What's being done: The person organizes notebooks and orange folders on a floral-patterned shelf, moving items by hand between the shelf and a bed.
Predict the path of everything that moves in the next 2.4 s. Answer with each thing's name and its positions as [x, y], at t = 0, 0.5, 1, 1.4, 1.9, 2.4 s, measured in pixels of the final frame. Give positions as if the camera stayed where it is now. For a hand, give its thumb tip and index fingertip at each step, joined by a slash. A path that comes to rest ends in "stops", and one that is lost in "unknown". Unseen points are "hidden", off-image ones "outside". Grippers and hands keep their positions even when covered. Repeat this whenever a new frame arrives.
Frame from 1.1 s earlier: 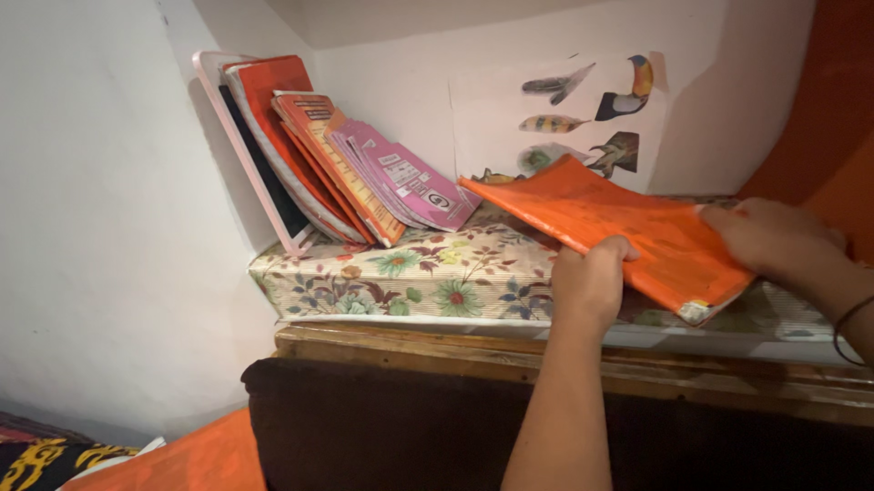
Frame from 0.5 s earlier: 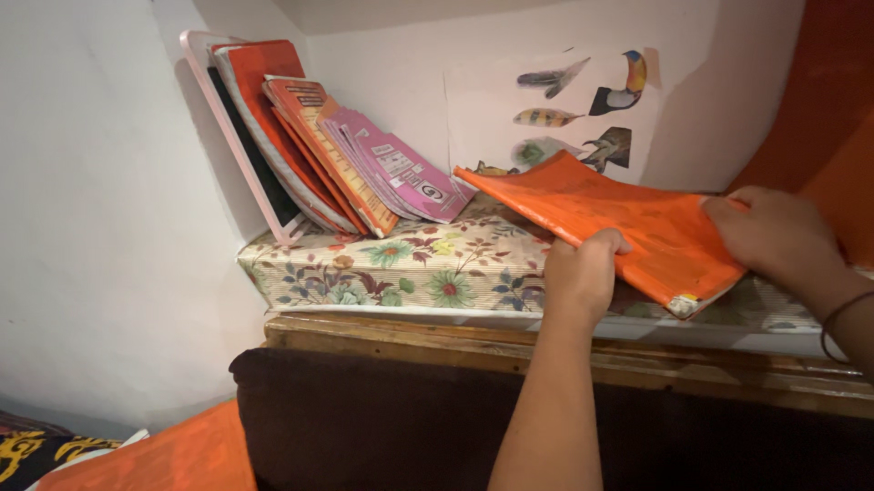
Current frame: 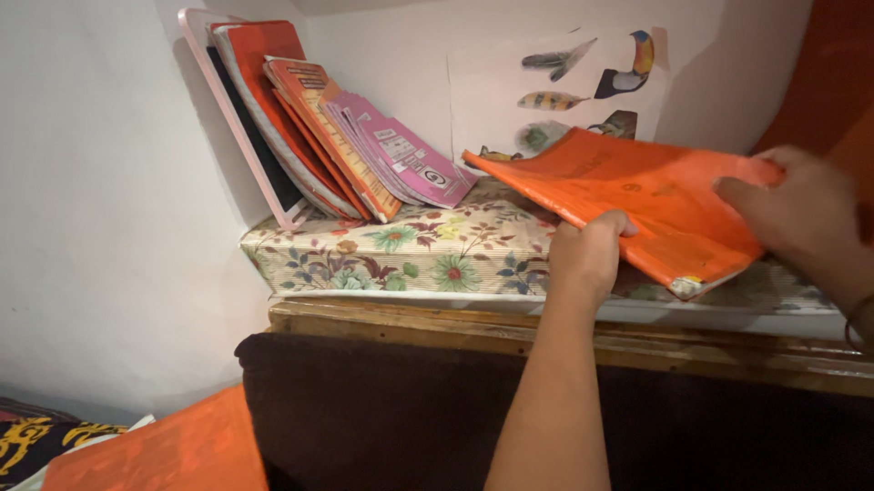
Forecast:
orange-covered Mathematics book: [635, 195] [651, 202] [658, 208] [639, 218] [435, 250] [321, 298]
left hand: [624, 220]/[625, 218] [629, 225]/[628, 222] [628, 234]/[625, 239] [590, 243]/[573, 216] [390, 279]/[377, 254] [253, 359]/[247, 336]
right hand: [721, 187]/[755, 173] [747, 182]/[772, 182] [741, 206]/[746, 216] [745, 197]/[753, 190] [535, 252]/[547, 237] [430, 317]/[459, 293]

